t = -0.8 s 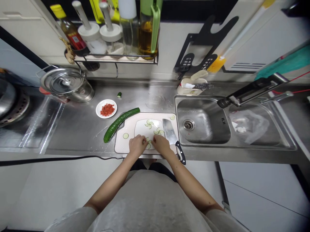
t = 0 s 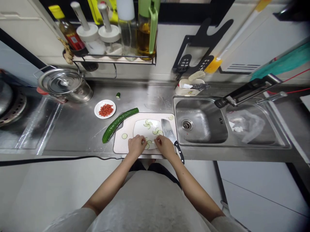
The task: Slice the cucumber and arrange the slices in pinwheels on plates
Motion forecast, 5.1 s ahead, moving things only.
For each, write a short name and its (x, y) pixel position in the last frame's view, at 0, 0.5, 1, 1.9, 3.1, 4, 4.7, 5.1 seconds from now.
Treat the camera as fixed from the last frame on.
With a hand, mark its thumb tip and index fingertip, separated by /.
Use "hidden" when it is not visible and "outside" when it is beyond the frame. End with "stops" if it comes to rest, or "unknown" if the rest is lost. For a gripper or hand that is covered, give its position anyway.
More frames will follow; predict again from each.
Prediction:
round cucumber slice: (124, 136) (124, 136) (124, 136) (124, 136) hidden hidden (133, 130) (137, 130)
left hand: (146, 141)/(144, 142) (139, 137)/(137, 135) (121, 137)/(119, 134) (126, 136)/(126, 135) (125, 137)/(125, 137) (124, 138)/(125, 134) (127, 126)/(134, 132) (137, 128)/(136, 128)
right hand: (156, 139)/(156, 141) (171, 134)/(171, 135) unknown

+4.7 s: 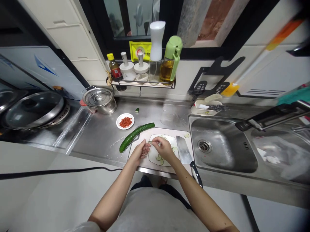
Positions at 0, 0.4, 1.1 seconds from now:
left hand: (145, 139)/(150, 146) (153, 142)/(152, 142) (152, 145)/(151, 143)

